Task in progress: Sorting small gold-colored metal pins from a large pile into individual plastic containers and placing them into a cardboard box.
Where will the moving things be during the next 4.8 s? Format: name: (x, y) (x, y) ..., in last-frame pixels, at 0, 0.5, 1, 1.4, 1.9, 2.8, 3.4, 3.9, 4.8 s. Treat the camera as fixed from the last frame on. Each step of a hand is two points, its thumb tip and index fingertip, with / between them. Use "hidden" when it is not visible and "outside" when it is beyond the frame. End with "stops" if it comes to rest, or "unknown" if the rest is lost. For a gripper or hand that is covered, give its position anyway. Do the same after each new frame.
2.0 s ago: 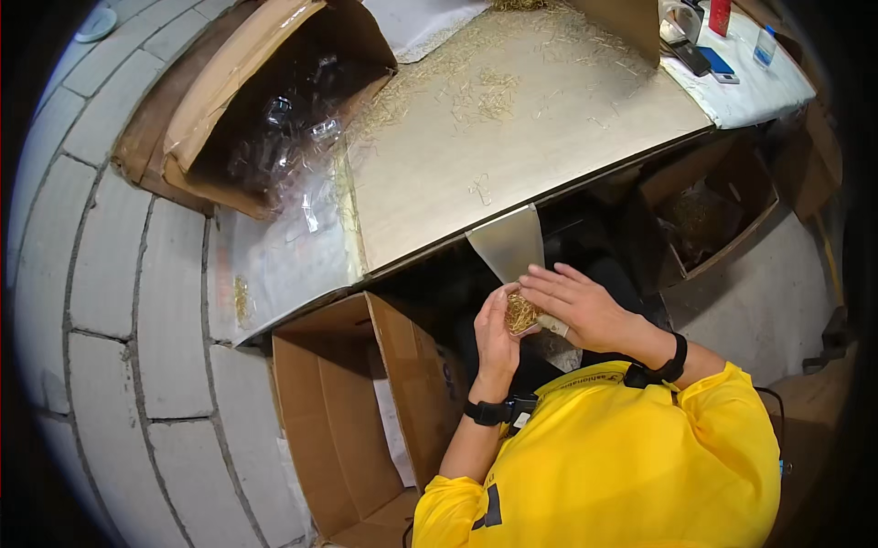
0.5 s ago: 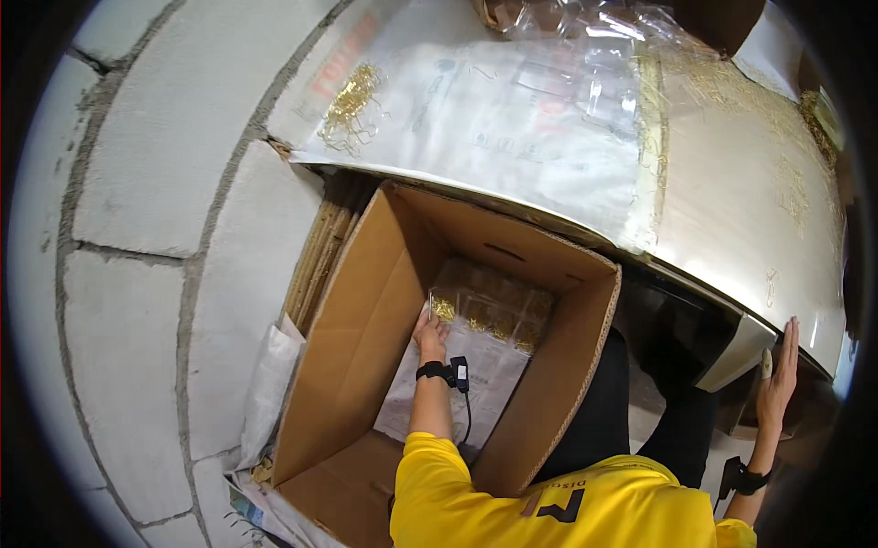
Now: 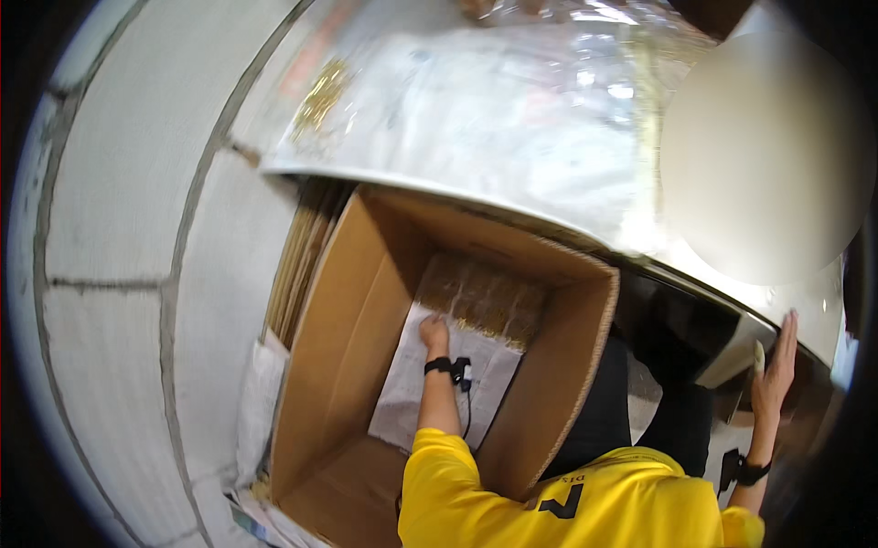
clear plastic pin container: hidden hidden (603, 64) (696, 188) (623, 372) (633, 381) (617, 375) (616, 372) (630, 373)
loose gold pins: (773, 175) (773, 175) (756, 207) (753, 238) (737, 269) (642, 385) (630, 380) (627, 376) (636, 380)
left hand: (438, 317)/(439, 318) (396, 250)/(396, 241) (620, 88)/(609, 72) (697, 162)/(692, 152) (620, 367)/(626, 352) (632, 350)/(643, 357) (614, 357)/(620, 356) (617, 360)/(619, 350) (625, 346)/(634, 353)
right hand: (764, 342)/(789, 311) (781, 173)/(786, 165) (752, 210)/(753, 178) (747, 231)/(755, 201) (725, 260)/(736, 226) (798, 341)/(807, 326) (804, 260)/(805, 244) (791, 271)/(797, 255) (742, 231)/(734, 200)

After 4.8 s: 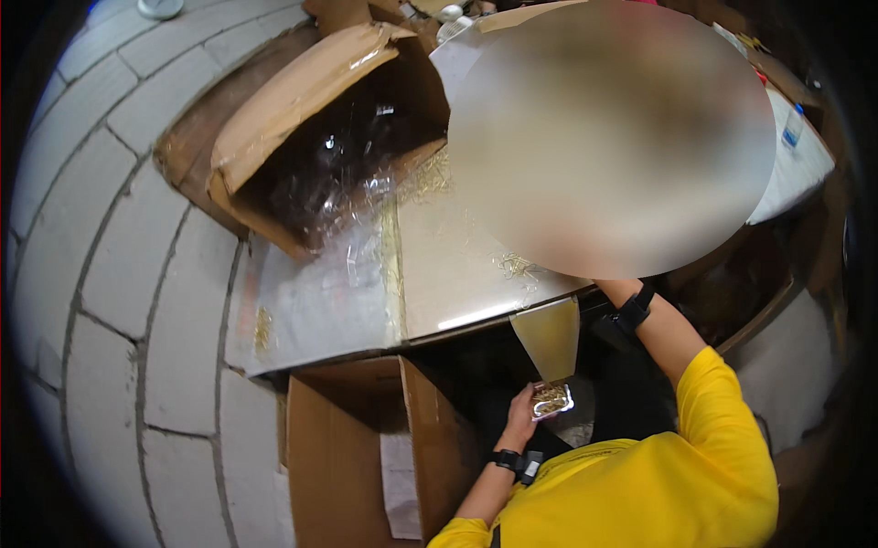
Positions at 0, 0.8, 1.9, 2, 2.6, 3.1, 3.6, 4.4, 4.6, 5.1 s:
clear plastic pin container: (551, 400) (563, 403) (566, 402) (564, 401) (555, 396) (557, 392) (552, 393) (549, 395) (548, 389) (463, 383)
left hand: (530, 383)/(547, 384) (542, 385)/(562, 386) (546, 380)/(564, 378) (545, 380)/(563, 377) (543, 381)/(553, 372) (543, 379)/(553, 371) (540, 384)/(550, 370) (534, 379)/(543, 367) (523, 377)/(539, 365) (425, 372)/(451, 366)
right hand: (521, 254)/(512, 236) (609, 380)/(597, 369) (583, 394)/(575, 385) (584, 394)/(575, 385) (577, 405)/(560, 387) (572, 396)/(566, 383) (570, 404)/(559, 379) (562, 418)/(552, 380) (571, 401)/(563, 366) (571, 379)/(559, 372)

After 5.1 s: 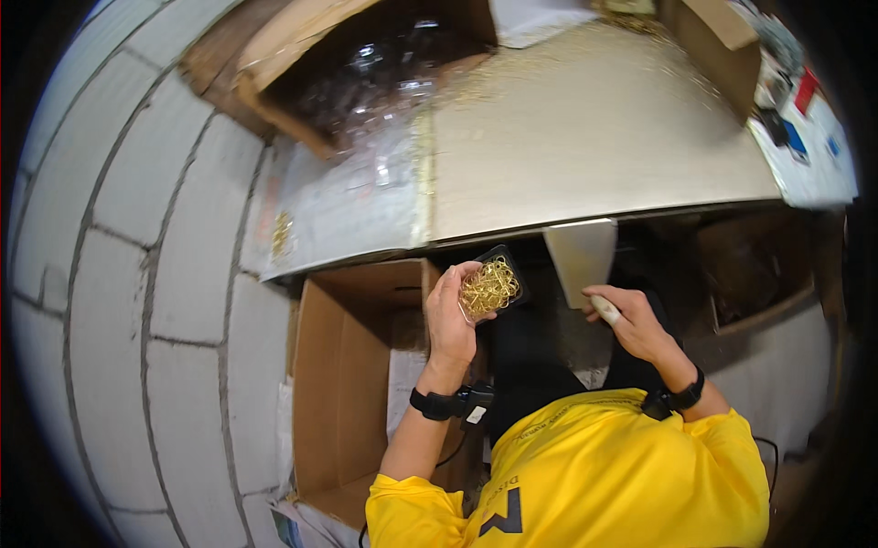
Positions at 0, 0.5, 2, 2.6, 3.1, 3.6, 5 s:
clear plastic pin container: (488, 288) (395, 342) hidden hidden hidden hidden hidden
clear plastic pin container: hidden hidden (400, 139) (486, 167) (495, 203) (565, 336) (572, 338)
loose gold pins: hidden hidden (486, 97) (618, 150) (587, 173) (568, 200) (567, 339)
left hand: (450, 271)/(477, 268) (378, 349)/(384, 345) (421, 168)/(416, 146) (476, 162)/(463, 153) (495, 198)/(492, 195) (549, 322)/(555, 314) (557, 316)/(576, 322)
right hand: (599, 303)/(587, 293) (600, 316)/(594, 312) (501, 104)/(510, 84) (621, 150)/(620, 122) (583, 178)/(586, 147) (565, 206)/(570, 175) (624, 322)/(616, 295)

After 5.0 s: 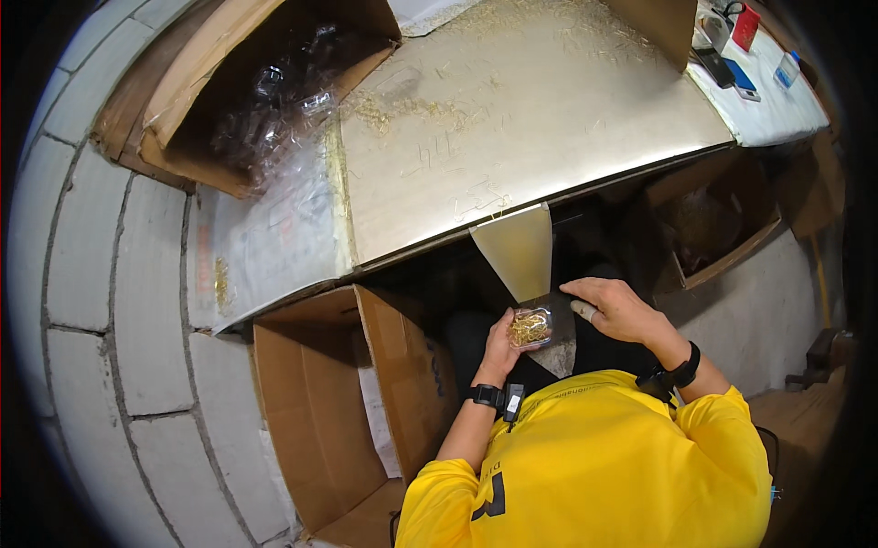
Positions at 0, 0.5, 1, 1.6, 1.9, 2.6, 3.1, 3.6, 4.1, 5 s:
clear plastic pin container: (531, 327) (523, 324) (518, 321) (536, 334) (546, 329) (524, 309) (499, 303) (500, 330) (527, 322) (530, 338)
left hand: (510, 309)/(531, 310) (486, 304)/(515, 297) (502, 315)/(513, 295) (513, 310)/(534, 297) (517, 309)/(544, 300) (492, 293)/(511, 279) (482, 297)/(491, 282) (480, 321)/(490, 316) (502, 305)/(523, 302) (513, 320)/(530, 319)
right hand: (579, 308)/(565, 282) (543, 319)/(526, 301) (535, 343)/(514, 325) (534, 320)/(517, 301) (541, 321)/(522, 302) (546, 332)/(524, 298) (535, 335)/(513, 303) (433, 189)/(428, 155) (466, 185)/(458, 156) (571, 314)/(566, 302)

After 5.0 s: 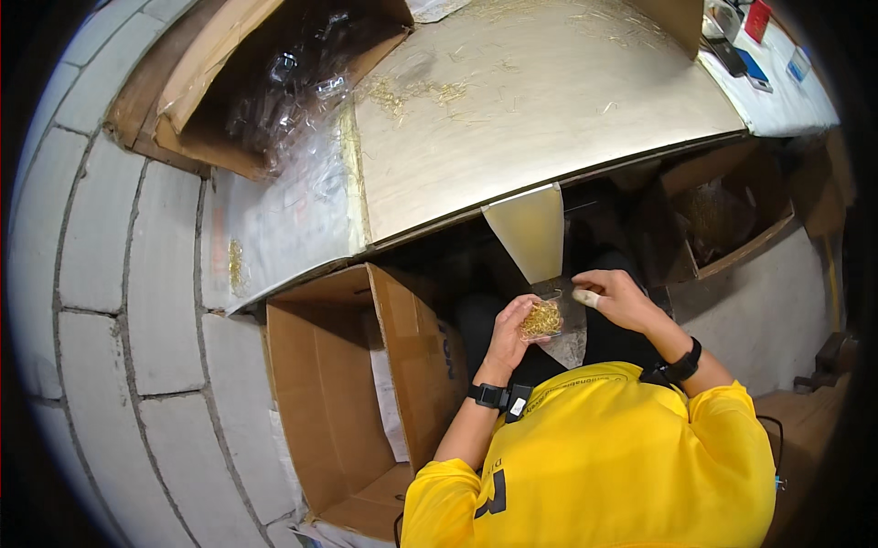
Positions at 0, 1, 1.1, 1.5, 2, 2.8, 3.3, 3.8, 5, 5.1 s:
clear plastic pin container: (540, 319) (547, 324) (548, 322) (532, 316) (527, 287) (459, 299) (476, 305) (454, 309) (402, 362) (430, 363)
left hand: (523, 301)/(540, 301) (527, 310)/(540, 303) (528, 311)/(539, 303) (512, 303)/(528, 293) (498, 272)/(520, 265) (420, 295)/(446, 271) (432, 302)/(457, 282) (410, 296)/(438, 282) (382, 367)/(386, 362) (413, 366)/(417, 363)
right hand: (581, 296)/(576, 283) (573, 317)/(565, 300) (576, 315)/(568, 296) (555, 345)/(540, 315) (582, 289)/(573, 260) (475, 337)/(452, 283) (481, 326)/(461, 284) (466, 338)/(435, 296) (573, 245)/(543, 205) (576, 254)/(541, 218)

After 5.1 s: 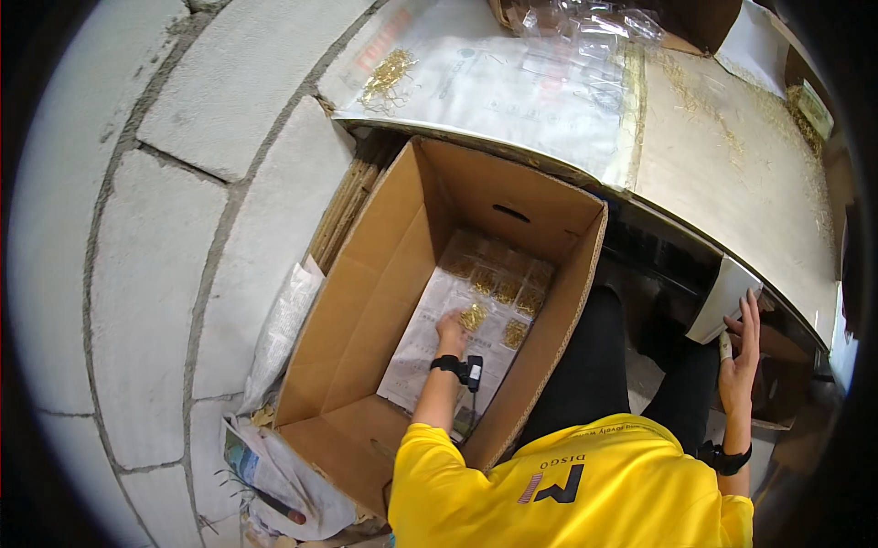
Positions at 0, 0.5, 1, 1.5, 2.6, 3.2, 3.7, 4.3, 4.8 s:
clear plastic pin container: (471, 316) (482, 325) (466, 294) hidden hidden hidden hidden hidden hidden
clear plastic pin container: (716, 92) (716, 92) (716, 92) (716, 92) (646, 340) (657, 342) (657, 342) (663, 349) (655, 358)
loose gold pins: hidden hidden (801, 127) (785, 120) (773, 202) (772, 210) (765, 249) (717, 347) (693, 364)
left hand: (456, 310)/(461, 310) (470, 323)/(471, 321) (421, 282)/(422, 276) (696, 84)/(688, 61) (637, 313)/(639, 314) (664, 304)/(672, 317) (665, 300)/(671, 314) (664, 318)/(673, 334) (650, 323)/(658, 339)
right hand: (731, 340)/(742, 298) (723, 343)/(727, 299) (756, 202)/(751, 179) (778, 119)/(789, 123) (752, 183)/(761, 167) (740, 202)/(747, 173) (722, 245)/(735, 211) (699, 354)/(701, 337) (672, 377)/(666, 357)

